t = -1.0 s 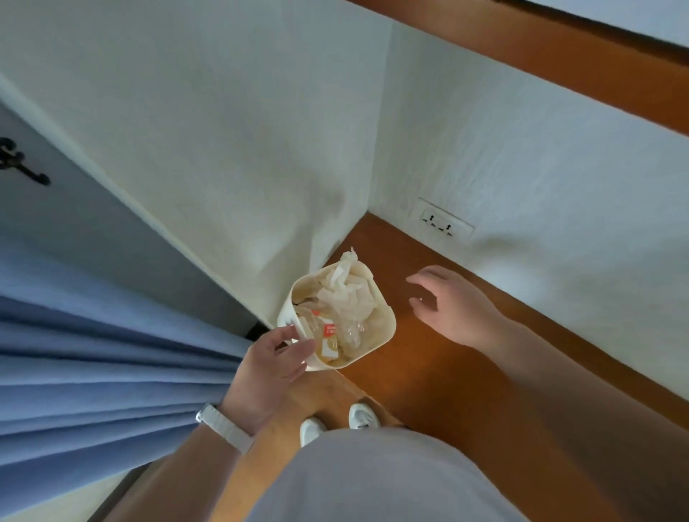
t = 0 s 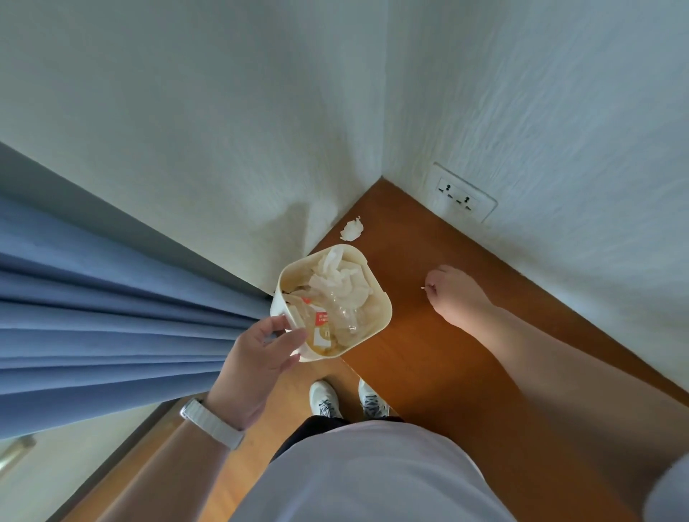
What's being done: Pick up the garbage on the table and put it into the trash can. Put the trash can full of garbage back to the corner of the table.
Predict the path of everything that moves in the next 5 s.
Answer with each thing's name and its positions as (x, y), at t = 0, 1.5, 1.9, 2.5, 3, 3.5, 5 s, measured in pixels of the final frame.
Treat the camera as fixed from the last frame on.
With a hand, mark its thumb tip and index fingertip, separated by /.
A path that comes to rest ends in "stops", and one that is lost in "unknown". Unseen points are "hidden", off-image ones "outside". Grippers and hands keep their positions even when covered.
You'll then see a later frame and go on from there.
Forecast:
small cream trash can: (332, 302) (292, 319) (287, 319) (303, 311) (304, 333) (315, 310) (371, 200)
crumpled white tissue: (352, 229) (352, 229) (350, 237) (353, 238) (281, 300) (289, 280) (338, 194)
left hand: (301, 330)/(306, 322) (269, 355)/(272, 347) (268, 357)/(272, 351) (283, 341)/(285, 338) (286, 351)/(298, 340) (289, 338)/(289, 327) (367, 234)/(335, 214)
right hand: (429, 285)/(429, 292) (358, 254)/(353, 233) (359, 249)/(348, 233) (349, 248)/(353, 242) (284, 303)/(277, 291) (322, 306)/(337, 265) (377, 248)/(421, 203)

